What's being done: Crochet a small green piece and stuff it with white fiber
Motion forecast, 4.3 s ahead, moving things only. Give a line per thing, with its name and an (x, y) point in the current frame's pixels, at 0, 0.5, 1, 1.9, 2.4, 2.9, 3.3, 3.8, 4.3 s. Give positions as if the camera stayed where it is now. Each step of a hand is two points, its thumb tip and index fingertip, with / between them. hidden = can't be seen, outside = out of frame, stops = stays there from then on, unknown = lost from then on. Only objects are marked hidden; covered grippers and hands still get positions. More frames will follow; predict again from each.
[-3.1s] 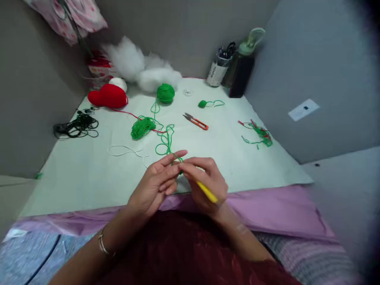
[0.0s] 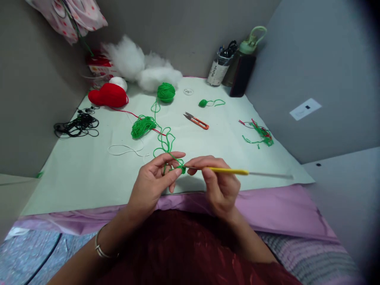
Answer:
yellow-handled crochet hook: (232, 171) (230, 178) (213, 186) (229, 160) (209, 198) (204, 191) (220, 164) (224, 156) (210, 198)
right hand: (203, 168)/(192, 167) (201, 169)/(192, 165) (191, 172)/(183, 165) (207, 161)/(196, 163) (189, 176)/(180, 169) (184, 173)/(177, 165) (200, 161)/(191, 161) (207, 157)/(198, 161) (185, 179)/(175, 175)

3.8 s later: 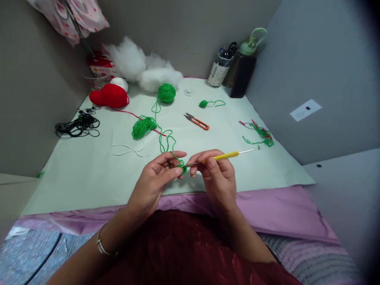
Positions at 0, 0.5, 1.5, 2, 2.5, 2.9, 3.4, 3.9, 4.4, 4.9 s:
yellow-handled crochet hook: (224, 157) (210, 198) (224, 163) (221, 157) (226, 184) (227, 164) (229, 170) (221, 156) (209, 202) (227, 167)
right hand: (207, 157)/(198, 161) (185, 179)/(175, 175) (201, 162)/(192, 161) (205, 158)/(196, 161) (195, 177)/(184, 173) (204, 162)/(193, 162) (201, 164)/(192, 160) (206, 157)/(195, 160) (185, 180)/(176, 175) (201, 163)/(193, 164)

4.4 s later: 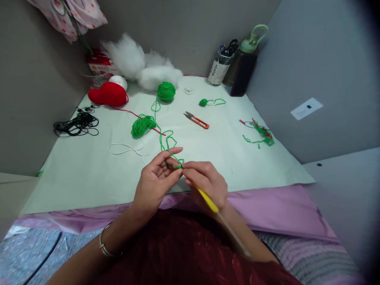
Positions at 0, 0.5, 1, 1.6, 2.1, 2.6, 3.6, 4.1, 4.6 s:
yellow-handled crochet hook: (209, 202) (227, 166) (223, 166) (230, 170) (228, 170) (231, 165) (229, 161) (219, 194) (201, 198)
left hand: (187, 169)/(181, 150) (186, 166)/(185, 153) (187, 170)/(187, 156) (184, 165)/(184, 152) (187, 165)/(180, 141) (186, 165)/(181, 143) (186, 168)/(183, 148) (187, 166)/(186, 151) (187, 165)/(187, 151)
right hand: (185, 179)/(176, 174) (201, 162)/(193, 163) (199, 163)/(191, 163) (206, 165)/(195, 163) (203, 163)/(195, 160) (208, 164)/(198, 164) (209, 163)/(198, 164) (192, 176)/(183, 170) (185, 176)/(178, 169)

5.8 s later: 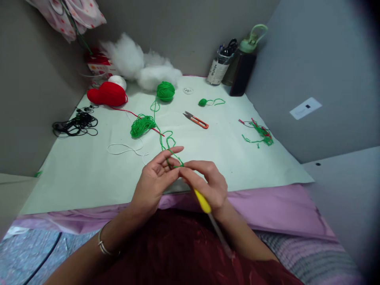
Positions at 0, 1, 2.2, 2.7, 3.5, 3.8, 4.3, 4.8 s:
yellow-handled crochet hook: (203, 202) (220, 166) (219, 193) (222, 172) (221, 158) (227, 159) (231, 174) (206, 193)
right hand: (185, 178)/(176, 172) (197, 163)/(189, 163) (190, 179)/(179, 174) (195, 166)/(185, 163) (203, 158)/(195, 160) (207, 161)/(197, 163) (202, 167)/(192, 163) (186, 175)/(181, 166)

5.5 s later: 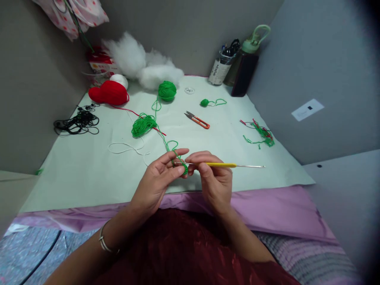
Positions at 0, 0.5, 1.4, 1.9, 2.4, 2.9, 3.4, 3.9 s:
yellow-handled crochet hook: (221, 165) (222, 155) (212, 193) (203, 193) (221, 166) (222, 157) (220, 165) (221, 156)
right hand: (199, 163)/(191, 163) (209, 156)/(198, 161) (189, 176)/(182, 169) (186, 172)/(178, 166) (196, 163)/(190, 162) (207, 155)/(198, 158) (198, 163)/(190, 162) (208, 157)/(199, 161)

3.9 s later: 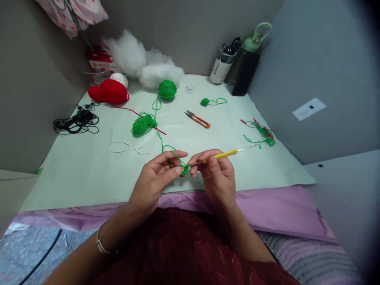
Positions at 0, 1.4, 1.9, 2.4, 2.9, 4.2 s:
yellow-handled crochet hook: (222, 155) (227, 163) (224, 176) (223, 159) (232, 170) (229, 167)
left hand: (186, 166)/(186, 154) (188, 166)/(187, 151) (185, 162)/(188, 152) (187, 165)/(186, 151) (186, 168)/(187, 154) (183, 163)/(179, 144)
right hand: (208, 156)/(199, 161) (205, 162)/(196, 163) (197, 166)/(190, 160) (203, 158)/(196, 157) (206, 167)/(196, 166) (204, 163)/(194, 162)

